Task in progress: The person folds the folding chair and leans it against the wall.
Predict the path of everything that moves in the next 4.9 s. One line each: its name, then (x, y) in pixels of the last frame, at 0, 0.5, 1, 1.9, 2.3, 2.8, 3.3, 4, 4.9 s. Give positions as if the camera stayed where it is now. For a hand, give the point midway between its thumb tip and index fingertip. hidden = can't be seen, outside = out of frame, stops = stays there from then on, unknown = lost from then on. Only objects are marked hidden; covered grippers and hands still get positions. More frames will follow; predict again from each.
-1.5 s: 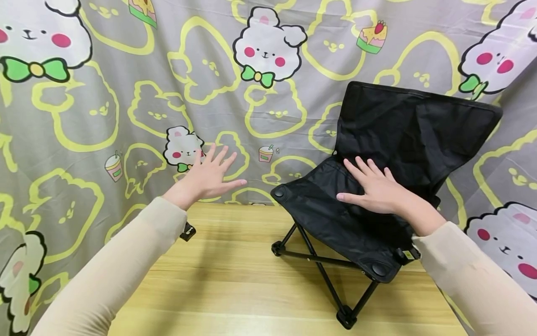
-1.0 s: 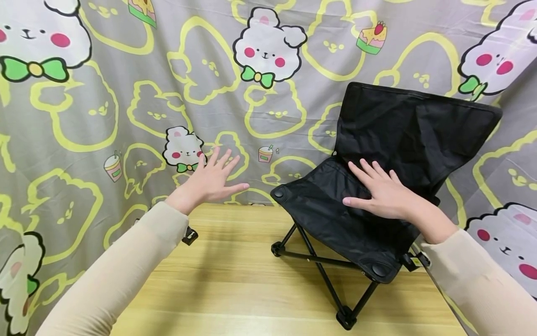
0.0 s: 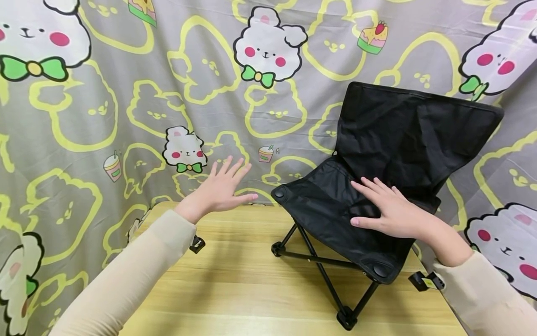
black folding chair: (378, 191) (378, 191) (378, 191) (378, 191) (378, 191) (378, 191) (378, 190) (369, 189) (343, 187)
left hand: (254, 179) (260, 185) (269, 192) (286, 200) (288, 201) (290, 201) (292, 201) (285, 206) (269, 216)

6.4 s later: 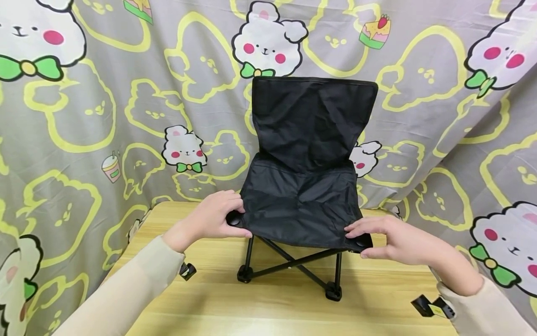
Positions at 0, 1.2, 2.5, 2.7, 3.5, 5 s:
black folding chair: (304, 181) (292, 179) stops
left hand: (245, 228) (234, 230) (232, 230) (234, 228) (235, 228) (242, 215)
right hand: (355, 250) (353, 242) (354, 241) (353, 240) (350, 236) (340, 222)

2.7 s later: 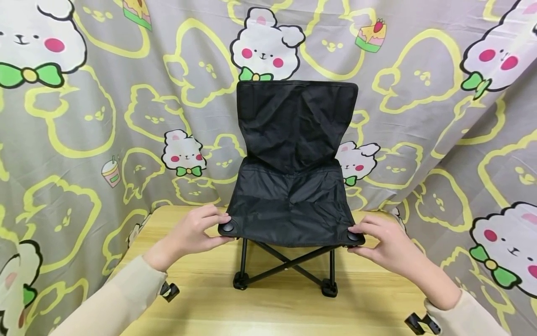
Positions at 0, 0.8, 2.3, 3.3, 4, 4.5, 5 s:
left hand: (232, 231) (234, 230) (241, 218) (249, 213) (254, 209) (257, 209) (263, 207)
right hand: (352, 242) (349, 238) (338, 224) (331, 216) (326, 211) (322, 209) (312, 205)

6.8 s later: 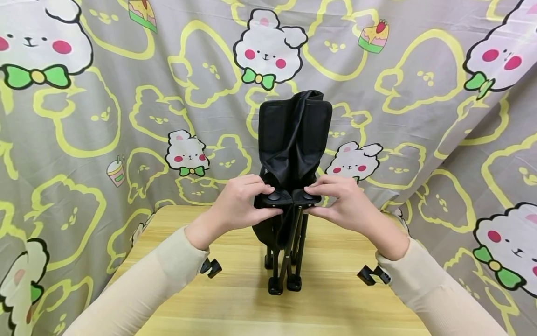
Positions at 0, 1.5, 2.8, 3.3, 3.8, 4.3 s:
left hand: (277, 204) (278, 206) (250, 200) (243, 201) (241, 212) (243, 227)
right hand: (306, 203) (305, 204) (329, 198) (336, 197) (335, 209) (331, 224)

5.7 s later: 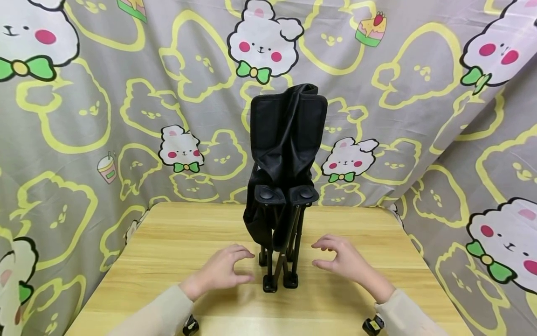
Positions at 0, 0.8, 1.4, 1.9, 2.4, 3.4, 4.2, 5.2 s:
left hand: (254, 270) (262, 288) (265, 292) (268, 293) (268, 293) (269, 291) (269, 287) (270, 275)
right hand: (313, 258) (306, 277) (300, 286) (296, 288) (294, 290) (291, 289) (292, 284) (292, 272)

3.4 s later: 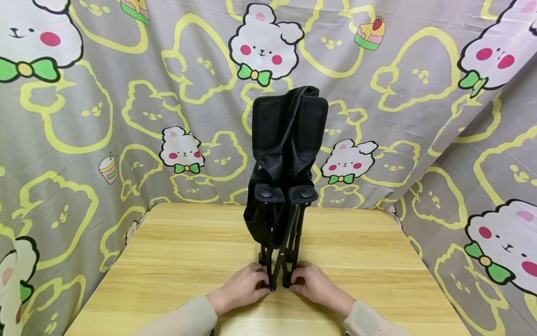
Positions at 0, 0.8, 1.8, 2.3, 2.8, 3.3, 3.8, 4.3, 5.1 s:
black folding chair: (284, 184) (283, 181) (282, 175) (282, 171) (281, 167) (280, 162) (279, 157) (279, 153) (280, 151)
left hand: (269, 292) (268, 288) (270, 276) (270, 268) (269, 260) (268, 252) (268, 244) (269, 238) (268, 234)
right hand: (291, 290) (292, 285) (291, 273) (290, 265) (289, 258) (289, 250) (287, 243) (286, 237) (286, 233)

